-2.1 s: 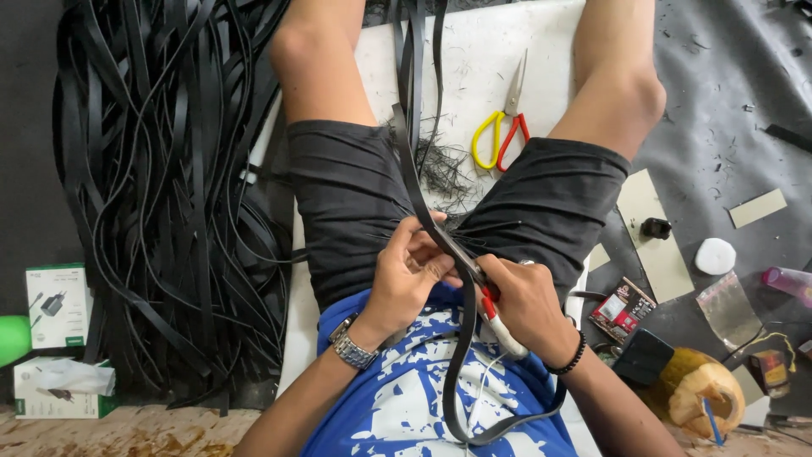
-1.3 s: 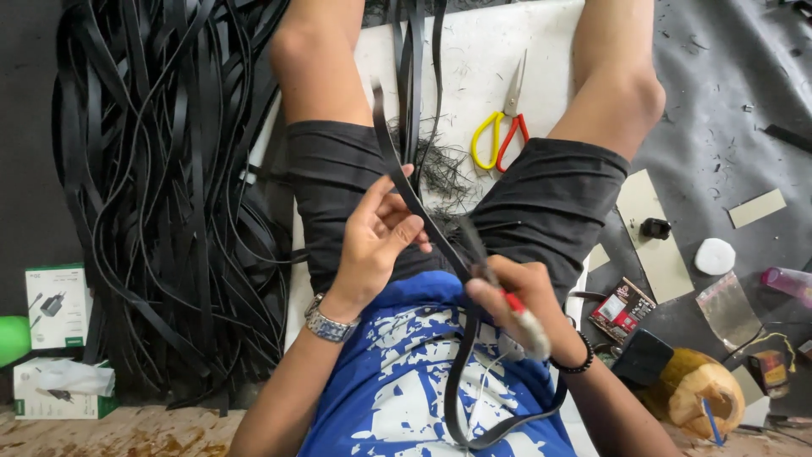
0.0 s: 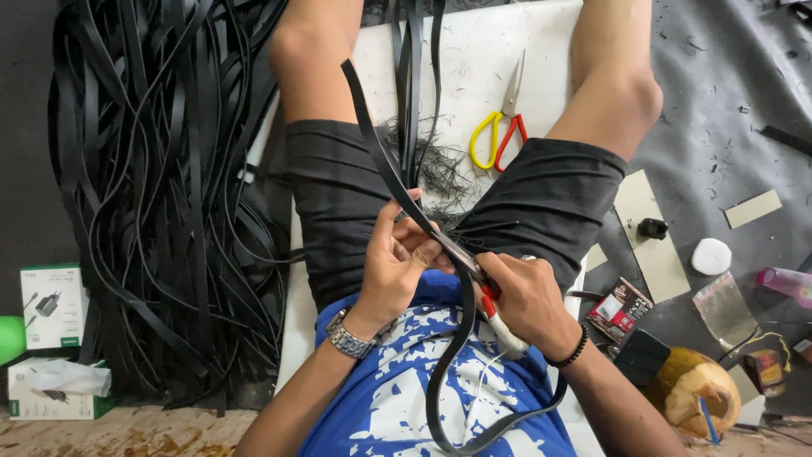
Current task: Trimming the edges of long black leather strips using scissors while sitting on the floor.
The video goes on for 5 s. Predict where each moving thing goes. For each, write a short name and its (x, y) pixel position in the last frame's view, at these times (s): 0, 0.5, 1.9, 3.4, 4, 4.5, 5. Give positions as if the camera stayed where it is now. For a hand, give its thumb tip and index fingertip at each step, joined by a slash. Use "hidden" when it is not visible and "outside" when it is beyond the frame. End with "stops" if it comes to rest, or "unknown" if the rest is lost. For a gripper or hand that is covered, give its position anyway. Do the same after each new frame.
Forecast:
long black leather strip: (461, 333) (457, 335) (450, 345) (441, 355) (433, 367) stops
left hand: (435, 239)/(414, 188) (446, 248)/(425, 194) (431, 226)/(413, 184) (443, 248)/(424, 203) (428, 234)/(410, 195) stops

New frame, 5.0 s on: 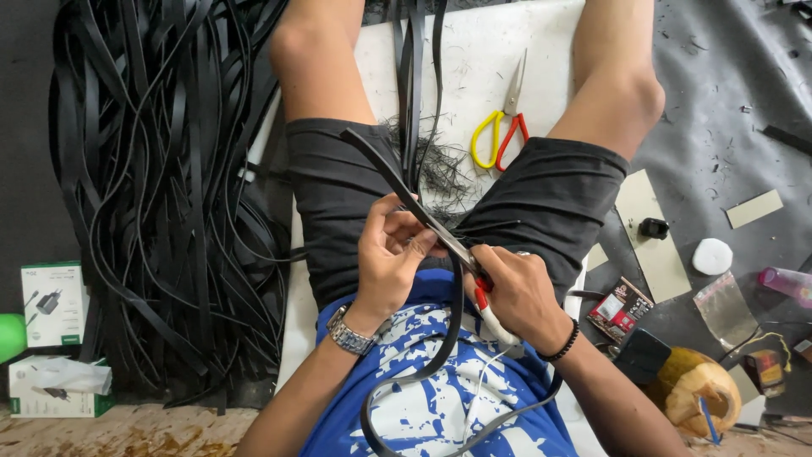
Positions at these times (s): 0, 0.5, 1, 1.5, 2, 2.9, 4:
long black leather strip: (429, 369) (426, 371) (423, 372) (417, 385) (414, 386) (408, 391) (406, 390)
left hand: (432, 232)/(412, 193) (431, 233)/(409, 194) (430, 234)/(408, 193) (444, 246)/(424, 201) (446, 246)/(426, 201) (428, 226)/(414, 196) (443, 242)/(424, 192)

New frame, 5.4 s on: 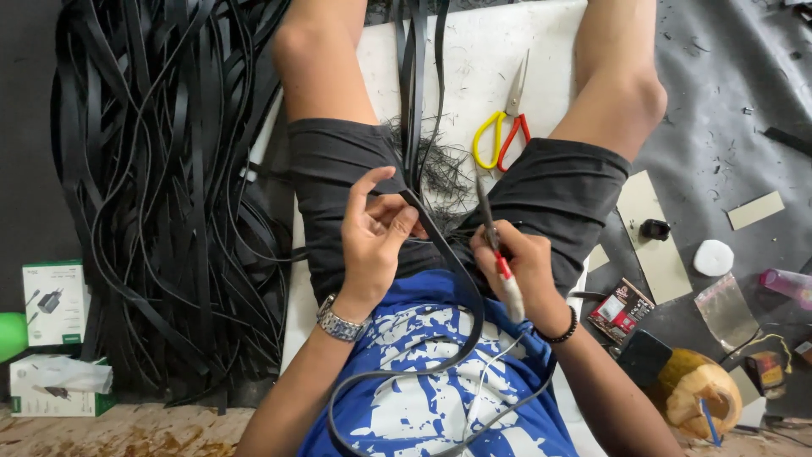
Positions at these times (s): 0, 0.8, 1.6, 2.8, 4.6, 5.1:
red and white handled scissors: (500, 260) (469, 270) (472, 264) (560, 281) stops
long black leather strip: (406, 372) (404, 371) (401, 362) (438, 271) (335, 212) (51, 329)
left hand: (412, 209)/(392, 170) (419, 215)/(405, 196) (433, 227)/(422, 204) (318, 84)/(299, 53) outside outside
right hand: (477, 243)/(477, 245) (462, 261)/(470, 255) (467, 258)/(470, 252) (469, 220)/(450, 219) unknown

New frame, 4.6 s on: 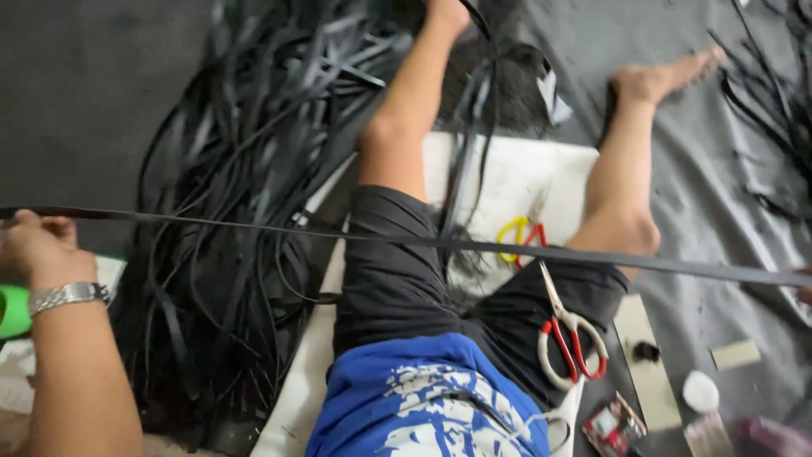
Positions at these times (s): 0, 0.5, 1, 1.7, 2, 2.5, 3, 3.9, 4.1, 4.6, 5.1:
long black leather strip: (412, 241) (187, 214) (281, 84) stops
long black leather strip: hidden hidden hidden hidden (483, 181) (548, 188) (587, 199) (608, 186) (623, 204) (564, 202) (550, 216)
left hand: (21, 215)/(9, 216) outside (136, 232)/(100, 219) (432, 165)/(424, 125) (472, 178)/(459, 160) (547, 192)/(539, 195) (601, 197)/(585, 184) (627, 113)/(629, 127) (639, 216)/(634, 225) (549, 251)/(564, 252) (545, 328)/(539, 328)

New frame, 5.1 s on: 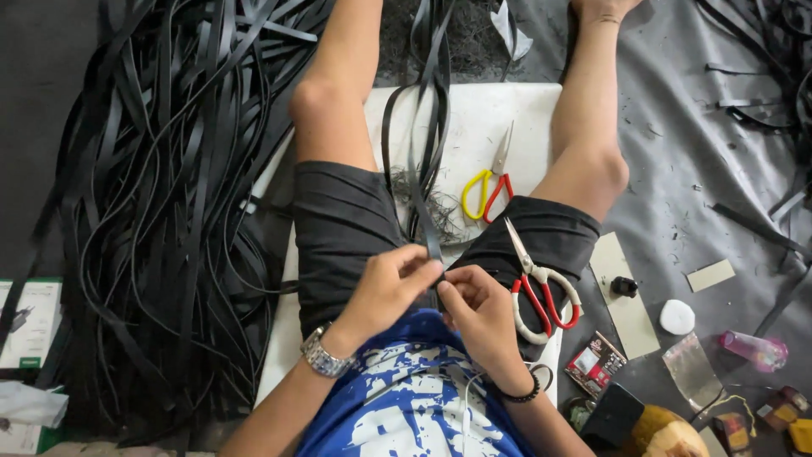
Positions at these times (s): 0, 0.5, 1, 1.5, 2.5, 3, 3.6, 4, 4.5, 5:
red and white handled scissors: (534, 279) (526, 271) (508, 314) (468, 324) (484, 327) (486, 325) (507, 312) (497, 322) stops
long black leather strip: (412, 165) (401, 183) (385, 187) (393, 200) (404, 207) (423, 214) (431, 209) (415, 193) (417, 205) (428, 211)
left hand: (441, 265)/(441, 267) (421, 272)/(422, 247) (418, 272)/(401, 221) (425, 283)/(408, 230) (436, 291)/(417, 232) (443, 302)/(427, 240) (434, 257)/(425, 208) (433, 256)/(414, 206) (436, 272)/(417, 223) (449, 286)/(431, 236)
right hand: (441, 289)/(440, 282) (523, 289)/(543, 269) (484, 329)/(496, 292) (442, 330)/(452, 297) (457, 329)/(465, 307) (453, 323)/(463, 304) (472, 309)/(471, 315) (463, 312)/(468, 296) (477, 320)/(475, 312) (472, 315)/(483, 317)

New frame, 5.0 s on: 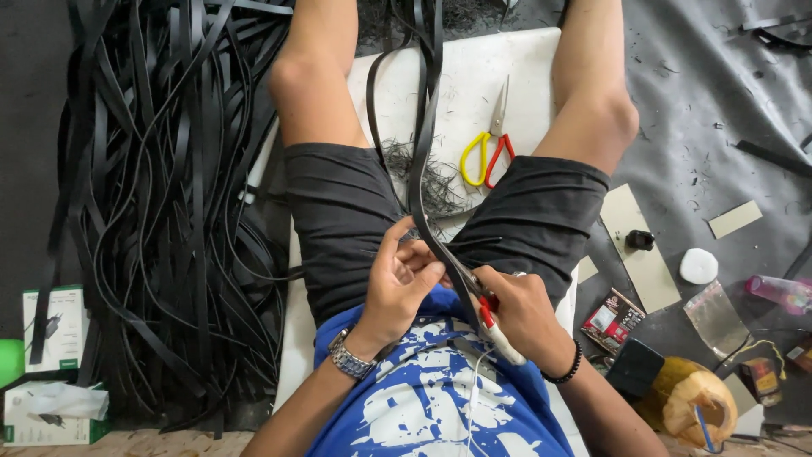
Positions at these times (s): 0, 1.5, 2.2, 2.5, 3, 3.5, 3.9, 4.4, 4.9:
red and white handled scissors: (483, 306) (487, 310) (507, 291) (510, 304) (500, 313) (494, 310) (489, 307) (512, 297) (515, 323)
long black leather strip: (415, 190) (412, 195) (432, 201) (427, 201) (409, 205) (418, 212) (419, 212) (436, 212) (404, 212)
left hand: (441, 267)/(420, 216) (435, 257)/(418, 218) (457, 269)/(446, 237) (436, 237)/(433, 212) (433, 242)/(420, 220) (443, 255)/(429, 228) (448, 260)/(433, 234) (444, 246)/(444, 227) (420, 235)/(409, 217)
right hand: (466, 295)/(478, 296) (473, 298)/(482, 295) (474, 288)/(486, 302) (478, 304)/(484, 306) (482, 302)/(481, 290) (482, 295)/(487, 294) (476, 292)/(488, 295) (482, 292)/(487, 295) (495, 318)/(498, 304)

